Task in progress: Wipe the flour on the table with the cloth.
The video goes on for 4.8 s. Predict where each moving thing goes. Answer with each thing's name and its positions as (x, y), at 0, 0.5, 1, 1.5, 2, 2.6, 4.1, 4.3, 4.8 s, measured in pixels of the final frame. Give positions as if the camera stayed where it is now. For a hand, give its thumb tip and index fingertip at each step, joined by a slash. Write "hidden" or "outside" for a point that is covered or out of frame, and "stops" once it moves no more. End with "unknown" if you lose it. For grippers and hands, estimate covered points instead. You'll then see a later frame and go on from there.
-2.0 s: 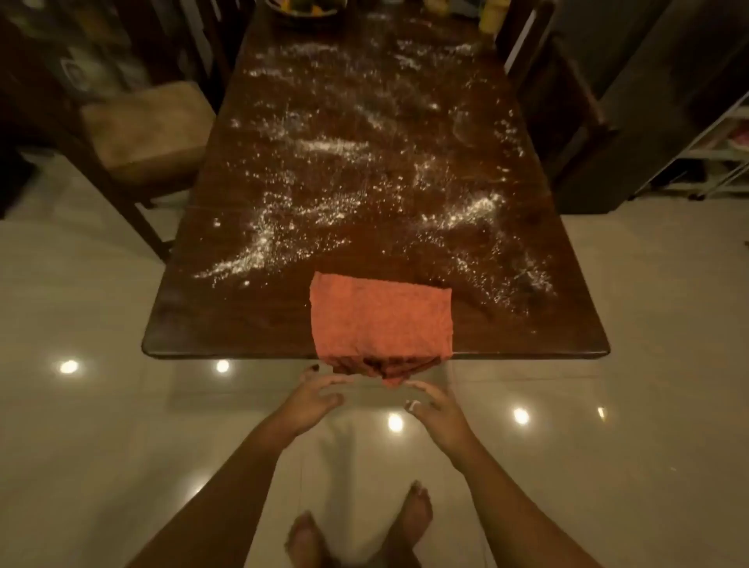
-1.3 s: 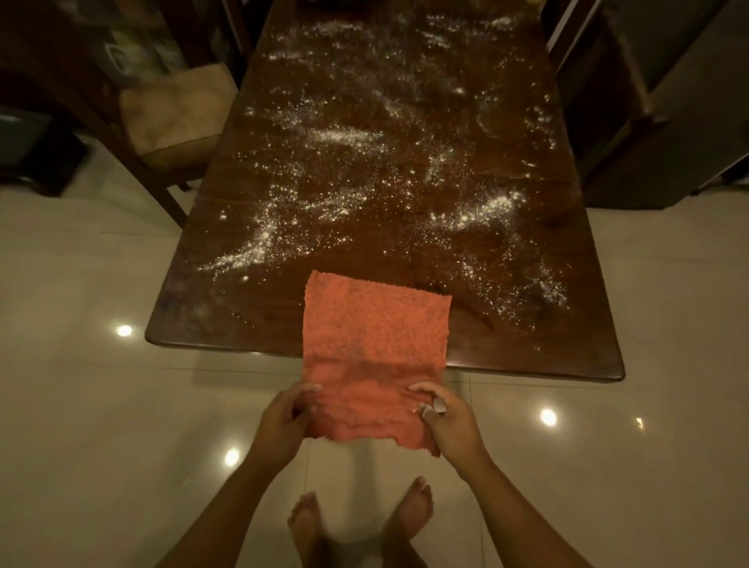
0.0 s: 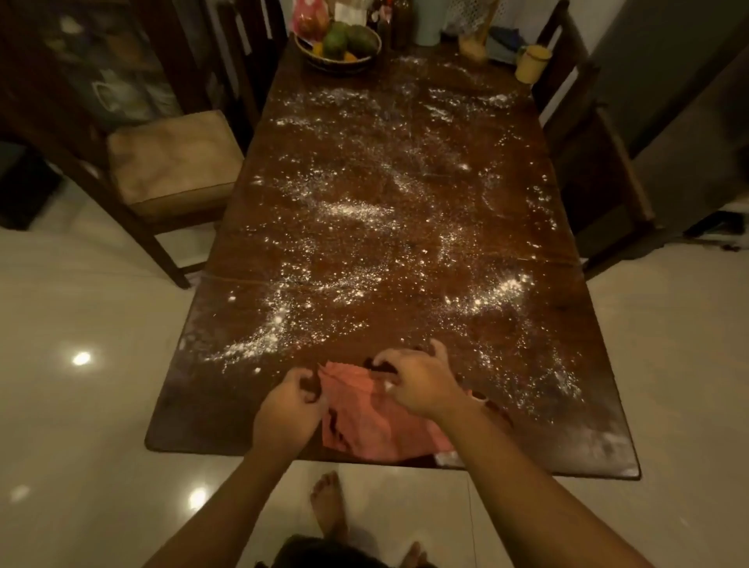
orange cloth: (377, 416) (376, 425) (449, 417) (463, 417) (485, 435) (526, 414) (562, 316) (557, 324) (525, 305)
left hand: (330, 392)/(309, 372) (338, 429)/(331, 422) (420, 413)/(414, 415) (444, 424)/(444, 415) (415, 405)/(408, 371) (452, 405)/(433, 361) (484, 388)/(447, 352) (483, 389)/(447, 352) (469, 395)/(448, 353)
right hand: (385, 386)/(374, 361) (334, 382)/(324, 378) (427, 369)/(423, 370) (458, 397)/(439, 377) (480, 459)/(458, 435) (516, 434)/(496, 401) (548, 320)/(539, 298) (551, 339)/(528, 321) (527, 319)/(509, 312)

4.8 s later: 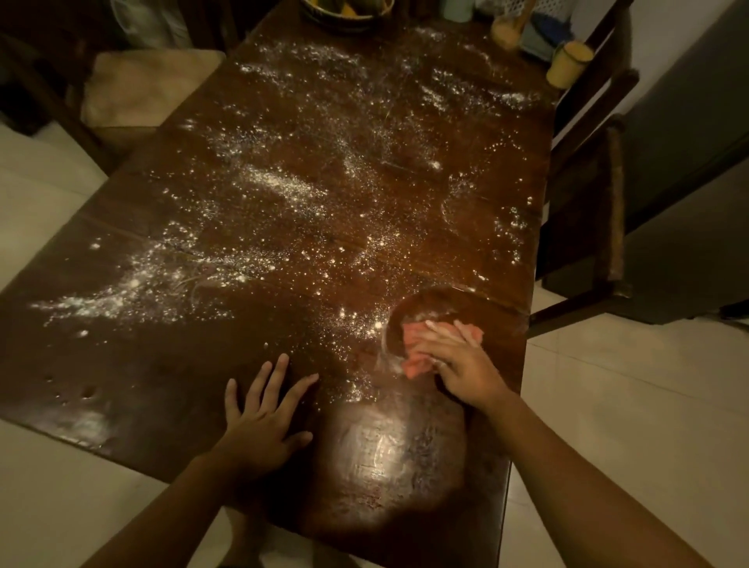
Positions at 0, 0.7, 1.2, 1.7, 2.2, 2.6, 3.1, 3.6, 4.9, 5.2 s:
orange cloth: (435, 344) (422, 347) (355, 378) (297, 375) (272, 358) (267, 392) (291, 388) (342, 340) (423, 338) (491, 276)
left hand: (317, 432)/(312, 375) (317, 433)/(313, 374) (319, 432)/(294, 362) (242, 416)/(221, 352) (242, 415)/(217, 351) (235, 427)/(210, 350) (247, 407)/(248, 336) (247, 409)/(255, 338) (325, 361)/(344, 321) (343, 360)/(353, 322)
right hand: (436, 361)/(412, 347) (409, 364)/(397, 335) (351, 414)/(324, 385) (296, 406)/(261, 382) (273, 382)/(240, 363) (266, 423)/(237, 409) (291, 423)/(255, 389) (346, 364)/(326, 327) (426, 363)/(406, 328) (478, 282)/(478, 255)

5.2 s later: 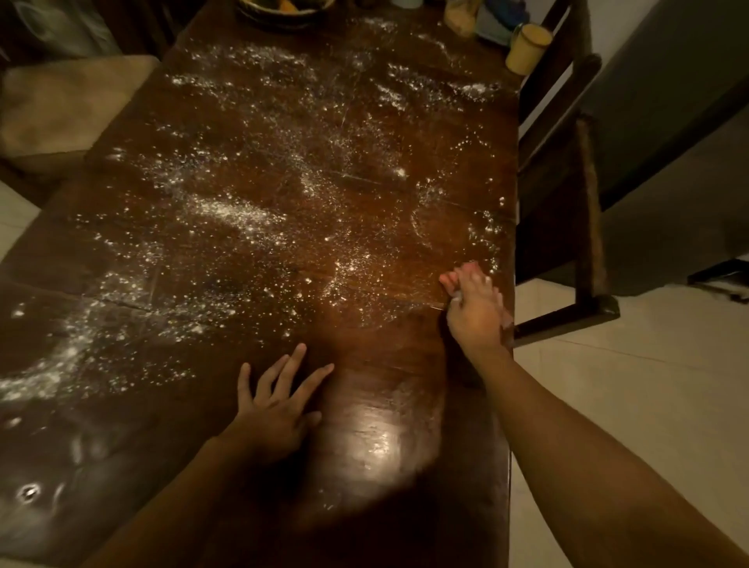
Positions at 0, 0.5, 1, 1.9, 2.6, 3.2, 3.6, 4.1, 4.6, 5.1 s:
orange cloth: (470, 290) (487, 264) (486, 234) (412, 278) (378, 315) (296, 352) (204, 380) (138, 389) outside (37, 407)
left hand: (322, 408)/(329, 363) (323, 408)/(329, 362) (326, 410)/(329, 362) (326, 407)/(328, 361) (229, 448)/(249, 400) (83, 500)/(114, 452) outside outside outside (40, 385)/(8, 372)
right hand: (458, 298)/(455, 269) (480, 273)/(479, 246) (483, 245)/(475, 225) (414, 299)/(386, 277) (375, 334)/(355, 304) (269, 363)/(273, 327) (213, 404)/(180, 376) (149, 409)/(103, 384) outside (137, 429)/(97, 413)

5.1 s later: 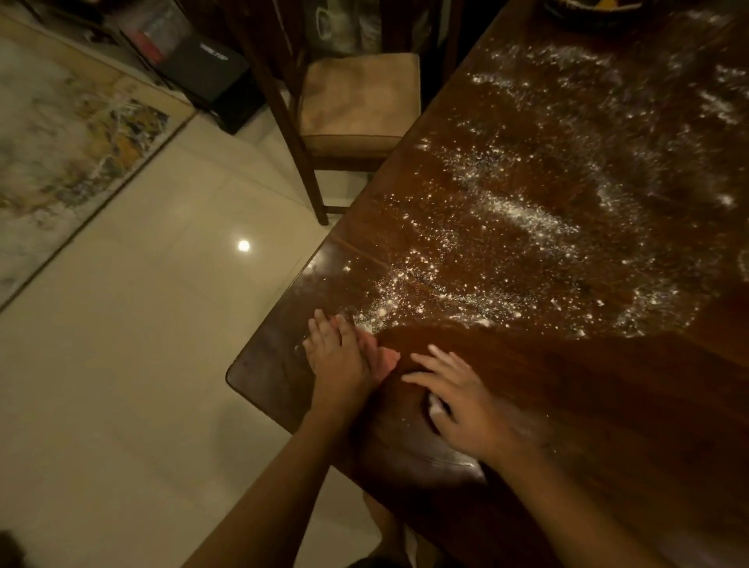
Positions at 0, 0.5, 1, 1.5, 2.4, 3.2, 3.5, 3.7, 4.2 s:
orange cloth: (362, 350) (375, 279) (371, 290) (323, 293) (344, 365) (380, 264) (385, 381) (366, 293) (306, 349)
left hand: (378, 335)/(337, 314) (375, 264)/(358, 244) (377, 287)/(374, 252) (325, 295)/(336, 269) (331, 375)/(364, 373) (371, 269)/(392, 238) (353, 373)/(399, 384) (350, 296)/(382, 286) (293, 344)/(330, 354)
right hand: (432, 398)/(404, 372) (477, 402)/(466, 366) (480, 400)/(466, 366) (477, 401)/(469, 362) (442, 413)/(464, 376) (460, 403)/(491, 370) (463, 399)/(499, 369) stops

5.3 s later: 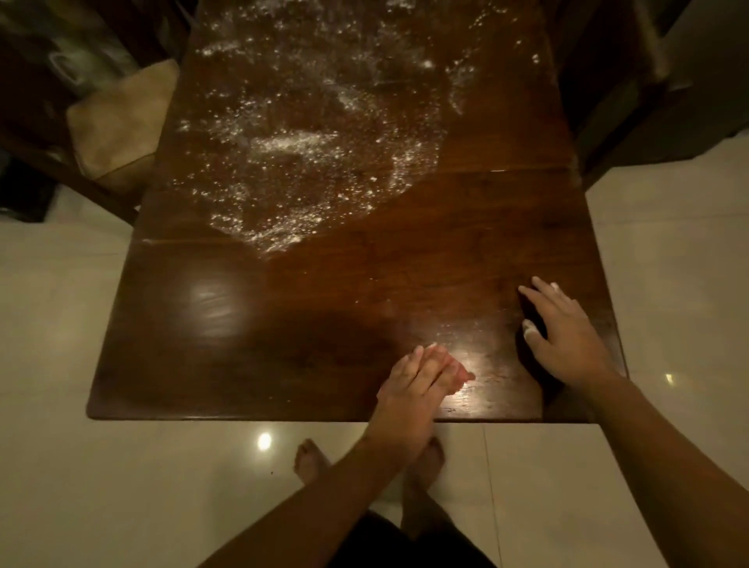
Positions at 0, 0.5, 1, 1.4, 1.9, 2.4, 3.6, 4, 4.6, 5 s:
orange cloth: (435, 374) (516, 313) (452, 275) (333, 323) (215, 382) (133, 324) (210, 212) (216, 209) (206, 198) (278, 235)
left hand: (418, 393)/(456, 359) (497, 333)/(540, 304) (430, 296)/(478, 276) (315, 341)/(350, 322) (183, 402)/(227, 371) (152, 350)/(143, 305) (205, 220)/(224, 205) (212, 218)/(224, 185) (206, 200)/(225, 193) (271, 242)/(298, 232)
right hand: (526, 323)/(523, 288) (568, 356)/(574, 317) (561, 355)/(568, 321) (560, 355)/(567, 322) (318, 347)/(313, 313) (265, 327)/(264, 295) (288, 302)/(307, 272) (284, 292)/(305, 268) (281, 284)/(304, 263) (291, 281)/(318, 259)

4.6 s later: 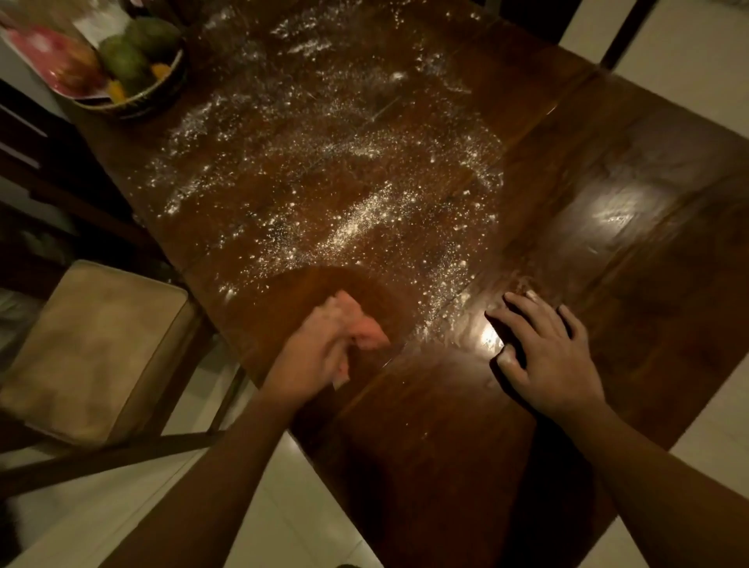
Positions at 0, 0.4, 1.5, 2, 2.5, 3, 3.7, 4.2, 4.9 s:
orange cloth: (351, 333) (451, 306) (488, 319) (460, 310) (437, 376) (429, 481) (598, 385) (566, 252) (490, 210)
left hand: (348, 335)/(371, 310) (451, 318)/(470, 286) (482, 335)/(510, 312) (469, 328)/(485, 302) (454, 404)/(462, 358) (455, 503)/(450, 446) (583, 411)/(598, 349) (558, 272)/(564, 224) (480, 248)/(481, 196)
right hand: (505, 346)/(494, 311) (513, 335)/(503, 296) (537, 312)/(537, 271) (535, 266)/(521, 227) (539, 280)/(518, 246) (558, 412)/(516, 365) (600, 309)/(581, 266) (603, 231)/(575, 195) (601, 173)/(574, 146)

